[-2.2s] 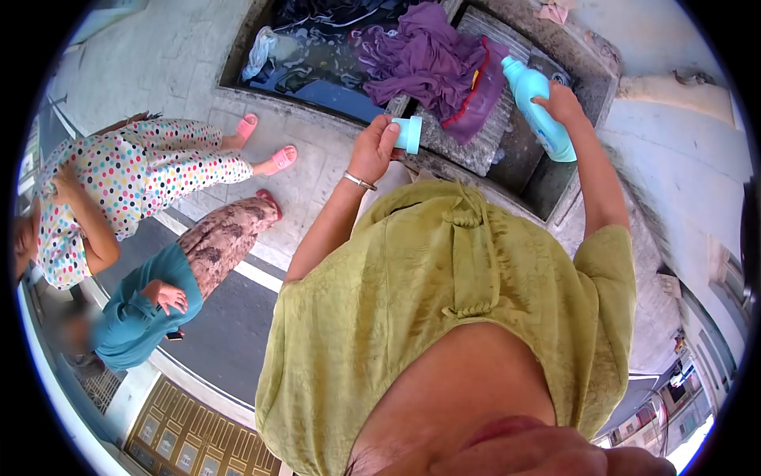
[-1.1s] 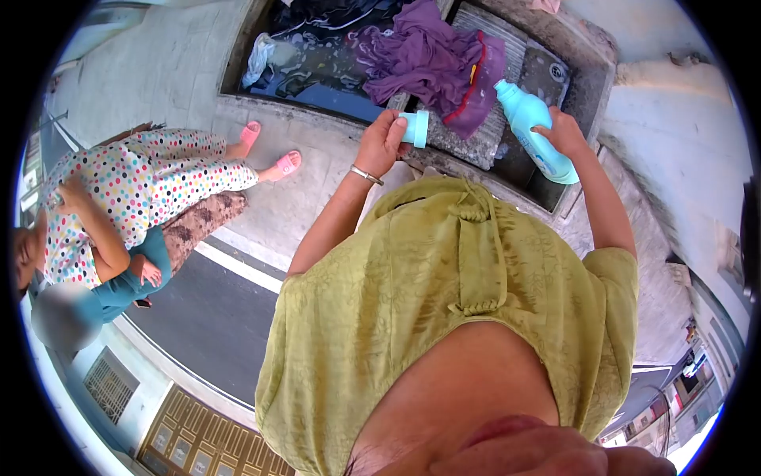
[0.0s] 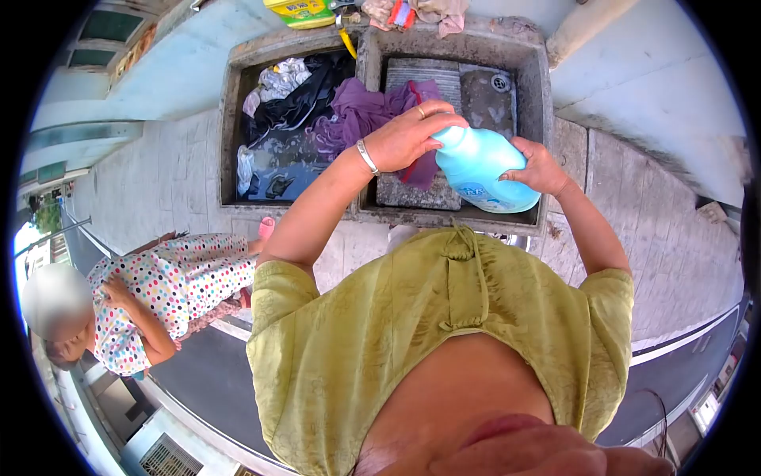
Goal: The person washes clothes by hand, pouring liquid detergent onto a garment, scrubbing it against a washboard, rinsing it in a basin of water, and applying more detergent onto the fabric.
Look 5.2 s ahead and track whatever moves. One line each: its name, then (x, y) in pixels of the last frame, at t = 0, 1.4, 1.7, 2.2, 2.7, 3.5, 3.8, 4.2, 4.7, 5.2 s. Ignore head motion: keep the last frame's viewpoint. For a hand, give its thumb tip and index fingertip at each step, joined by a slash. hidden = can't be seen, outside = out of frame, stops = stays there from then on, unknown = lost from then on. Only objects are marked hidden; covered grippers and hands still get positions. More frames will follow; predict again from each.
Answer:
light blue detergent bottle: (487, 170) (484, 21) stops
light blue bottle cap: (445, 133) outside outside hidden hidden hidden hidden hidden hidden hidden
purple garment with red trim: (380, 119) (385, 138) (385, 140) (385, 136) (376, 137) (377, 137) (388, 139) (389, 141) (381, 138) (378, 140)
left hand: (438, 142)/(464, 117) (415, 202)/(418, 180) (415, 195)/(420, 177) (427, 175)/(432, 163) (426, 187)/(434, 165) stops
right hand: (501, 175)/(504, 149) (490, 58)/(483, 53) (413, 85)/(408, 73) (416, 97)/(415, 87) (422, 153)/(427, 145) (415, 124)/(423, 124) (413, 98)/(422, 97) (420, 94)/(430, 92) (427, 120)/(435, 120) (428, 147)/(433, 144)

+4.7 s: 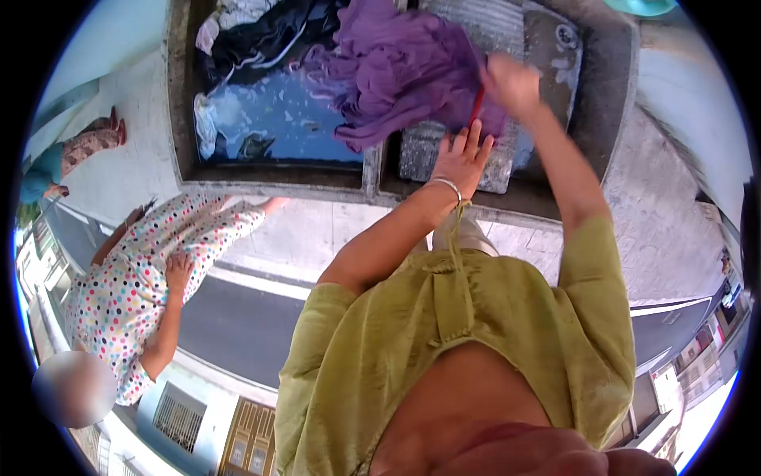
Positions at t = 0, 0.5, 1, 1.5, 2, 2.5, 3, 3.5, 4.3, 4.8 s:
left hand: (473, 163)/(489, 135) (472, 165)/(489, 136) (471, 141)/(475, 133) (482, 177)/(484, 131) unknown
right hand: (484, 70)/(496, 72) (483, 109)/(490, 107) (486, 32)/(492, 20) (475, 110)/(482, 97) (478, 89)/(489, 90) (476, 58)/(486, 61) (470, 27)/(483, 26) (487, 42)/(493, 30) (491, 82)/(497, 85) (484, 40)/(497, 39)

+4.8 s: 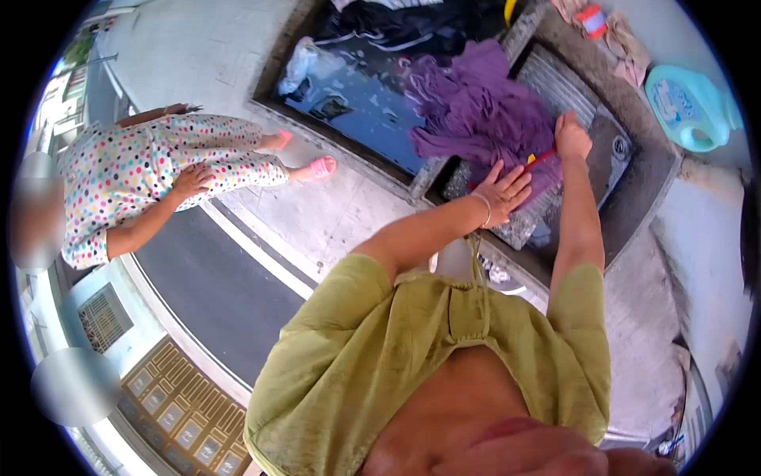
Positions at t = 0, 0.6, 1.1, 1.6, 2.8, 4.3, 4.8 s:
purple garment with red trim: (482, 117) (489, 132) (524, 149) (511, 141) (507, 176) hidden hidden
left hand: (507, 221)/(529, 190) (568, 237)/(587, 217) (452, 147)/(429, 119) (483, 156)/(486, 147) (447, 211)/(445, 200) unknown
right hand: (557, 121)/(567, 125) (570, 159)/(561, 145) (630, 199)/(621, 188) (593, 200)/(570, 186) (603, 224)/(590, 213) unknown

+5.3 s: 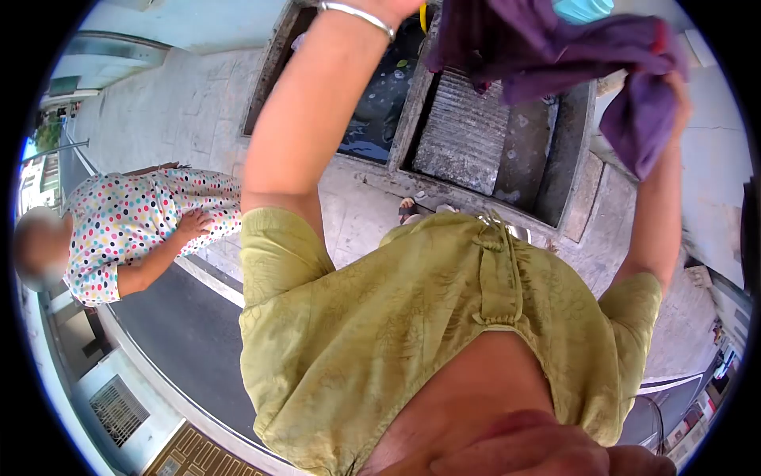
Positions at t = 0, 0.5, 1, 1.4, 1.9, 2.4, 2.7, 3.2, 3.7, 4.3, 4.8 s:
purple garment with red trim: (553, 50) (469, 109) (461, 115) (463, 129) (466, 134) (471, 129) (469, 129) (461, 133) (452, 137) (455, 131) (456, 130)
left hand: outside (452, 97)/(460, 89) (450, 137)/(446, 132) (450, 142)/(447, 122) (464, 177)/(477, 163) (460, 170)/(468, 155) (450, 153)/(451, 133) (476, 170)/(482, 161) (479, 165)/(480, 142) stops
right hand: (665, 63)/(653, 46) (491, 135)/(481, 123) (487, 116)/(491, 100) (490, 136)/(488, 135) (462, 79)/(469, 69) (483, 71)/(496, 65) (473, 68)/(481, 60) (470, 69)/(489, 60) (459, 101)/(465, 99) (459, 66)/(463, 68) (463, 62)/(469, 53)

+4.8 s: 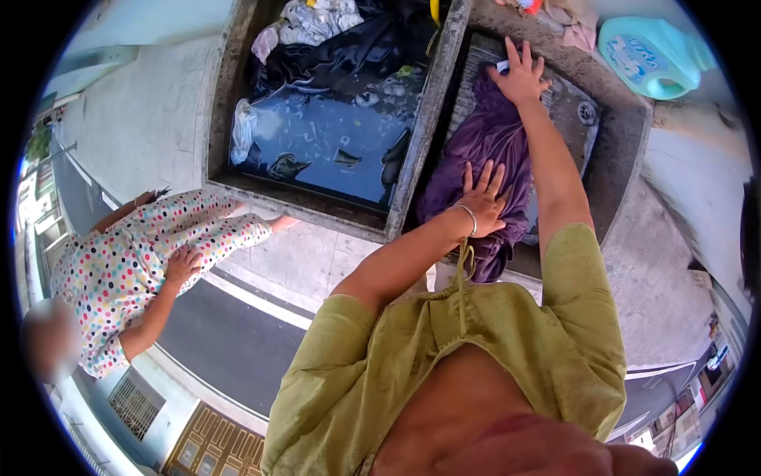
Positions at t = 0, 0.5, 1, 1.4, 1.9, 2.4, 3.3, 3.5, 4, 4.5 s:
purple garment with red trim: (478, 169) (471, 179) (467, 191) (468, 184) (460, 186) (467, 205) (500, 176) (503, 185) (492, 173) (476, 182)
left hand: (502, 221)/(506, 189) (501, 220)/(502, 191) (498, 220)/(500, 190) (483, 228)/(491, 196) (483, 226)/(490, 194) (482, 227)/(490, 195) (481, 213)/(481, 169) (463, 192)/(451, 152) (437, 239)/(424, 188) (309, 259)/(314, 234)
right hand: (493, 67)/(501, 54) (484, 95)/(491, 98) (487, 74)/(498, 71) (473, 171)/(476, 166) (475, 132)/(483, 128) (478, 187)/(482, 178) (522, 134)/(529, 124) (546, 154)/(542, 147) (531, 163)/(534, 156) (511, 182)/(525, 161)

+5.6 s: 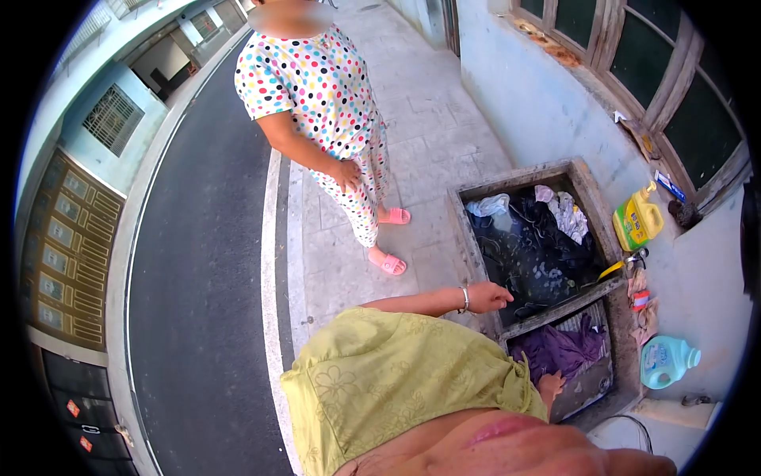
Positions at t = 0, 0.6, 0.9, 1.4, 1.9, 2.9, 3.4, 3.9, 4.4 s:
purple garment with red trim: (556, 350) (556, 350) (556, 350) (556, 350) (556, 350) (564, 358) (576, 357) (569, 346) (569, 346)
left hand: (500, 302)/(510, 297) (494, 304)/(506, 298) (494, 304)/(505, 297) (491, 303)/(502, 297) (543, 337)/(556, 331) (561, 327)/(562, 331) (600, 313)/(600, 305) (553, 313)/(563, 300) (477, 157)/(509, 153)
right hand: (550, 374)/(559, 368) (550, 374)/(559, 368) (550, 374)/(559, 368) (551, 339)/(560, 349) (548, 371)/(550, 359) (571, 397)/(567, 389) (619, 367)/(619, 365) (546, 377)/(562, 371) (549, 369)/(554, 367)

